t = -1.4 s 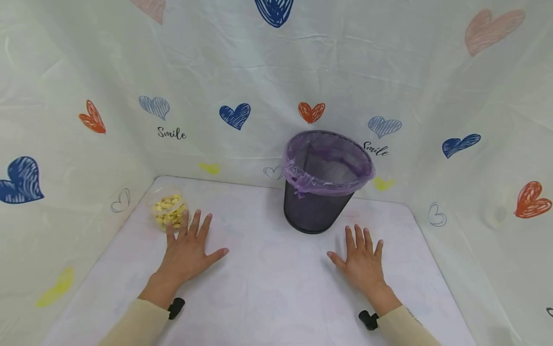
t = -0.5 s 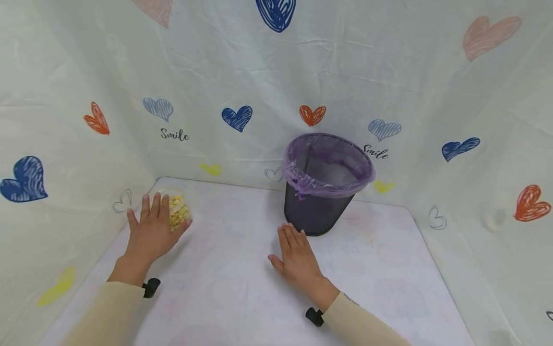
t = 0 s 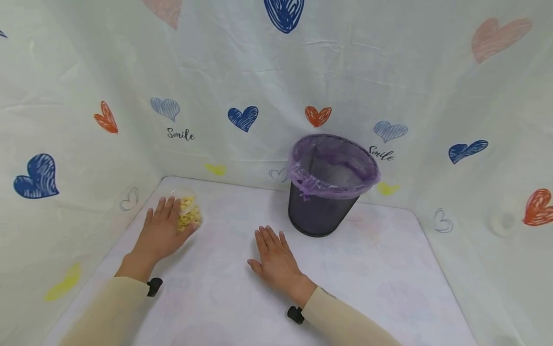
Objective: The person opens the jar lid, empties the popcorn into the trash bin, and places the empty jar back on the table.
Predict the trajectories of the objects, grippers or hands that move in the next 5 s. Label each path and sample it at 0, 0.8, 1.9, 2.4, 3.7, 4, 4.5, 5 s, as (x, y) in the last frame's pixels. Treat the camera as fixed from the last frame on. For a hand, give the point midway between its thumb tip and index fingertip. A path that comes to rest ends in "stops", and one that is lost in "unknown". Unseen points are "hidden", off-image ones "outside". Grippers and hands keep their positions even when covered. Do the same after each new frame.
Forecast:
clear plastic jar: (188, 212) (236, 229) (279, 252) (288, 250) (291, 255) (290, 255) stops
clear jar lid: (186, 203) (236, 218) (280, 241) (296, 242) (303, 254) stops
yellow popcorn: (188, 214) (237, 233) (279, 255) (288, 251) (289, 256) (288, 257) stops
left hand: (180, 214) (232, 238) (271, 261) (278, 256) (287, 256) stops
right hand: (249, 248) (249, 237) (288, 260) (301, 264) (299, 259) (298, 260) stops

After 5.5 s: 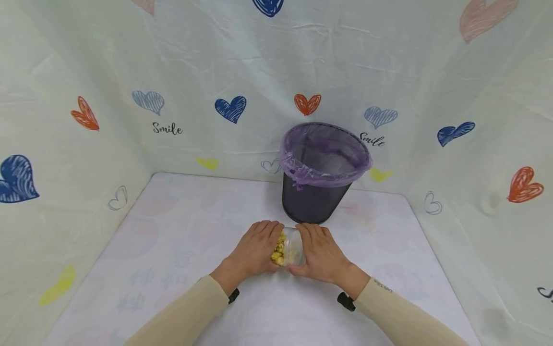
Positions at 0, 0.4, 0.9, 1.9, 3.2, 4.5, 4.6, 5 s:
clear plastic jar: (280, 247) (281, 247) (280, 247) (278, 245) (278, 246) (262, 233) (260, 232) (254, 230)
clear jar lid: (295, 246) (295, 248) (294, 246) (295, 243) (295, 244) (334, 237) (339, 237) (350, 240)
yellow popcorn: (278, 250) (279, 250) (279, 250) (278, 248) (277, 248) (262, 236) (260, 235) (254, 234)
left hand: (279, 249) (279, 249) (277, 248) (276, 246) (276, 246) (253, 236) (251, 236) (246, 235)
right hand: (290, 250) (289, 252) (289, 251) (290, 246) (290, 247) (334, 236) (340, 238) (353, 240)

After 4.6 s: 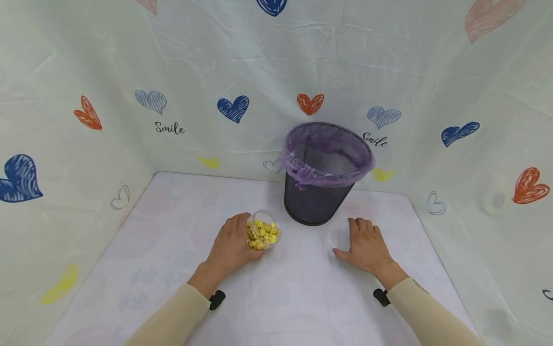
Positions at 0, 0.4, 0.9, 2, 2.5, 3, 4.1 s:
clear plastic jar: (262, 232) (257, 230) (256, 230) (248, 195) (263, 165) (274, 146) (295, 134)
clear jar lid: (341, 237) (352, 240) (353, 242) hidden hidden hidden hidden
yellow popcorn: (262, 235) (257, 234) (256, 234) (248, 198) (263, 168) (273, 151) (296, 141)
left hand: (253, 236) (248, 235) (247, 235) (239, 200) (254, 168) (264, 147) (290, 133)
right hand: (343, 238) (355, 240) (355, 242) (372, 176) (351, 171) (352, 171) unknown

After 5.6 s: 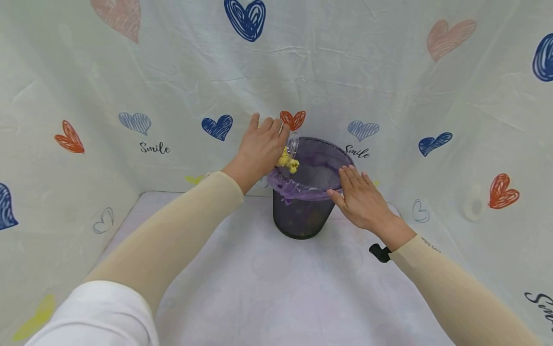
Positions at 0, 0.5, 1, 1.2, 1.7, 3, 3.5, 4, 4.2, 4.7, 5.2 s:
yellow popcorn: (287, 161) (286, 162) (282, 162) (282, 162) (297, 219) stops
left hand: (278, 137) (278, 138) (278, 141) (279, 144) (284, 141) (286, 143) (286, 142) (288, 147) stops

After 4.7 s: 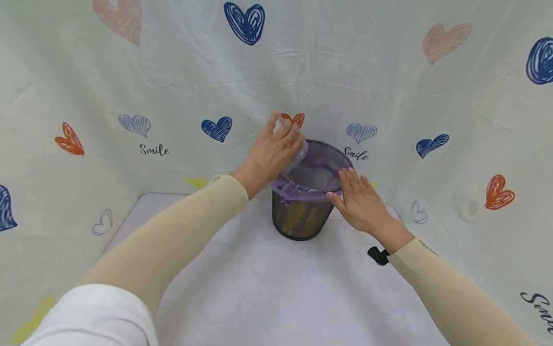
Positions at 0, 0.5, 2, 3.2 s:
clear plastic jar: (294, 153) (291, 153) (250, 173) (235, 224)
left hand: (286, 147) (285, 149) (240, 179) (224, 228)

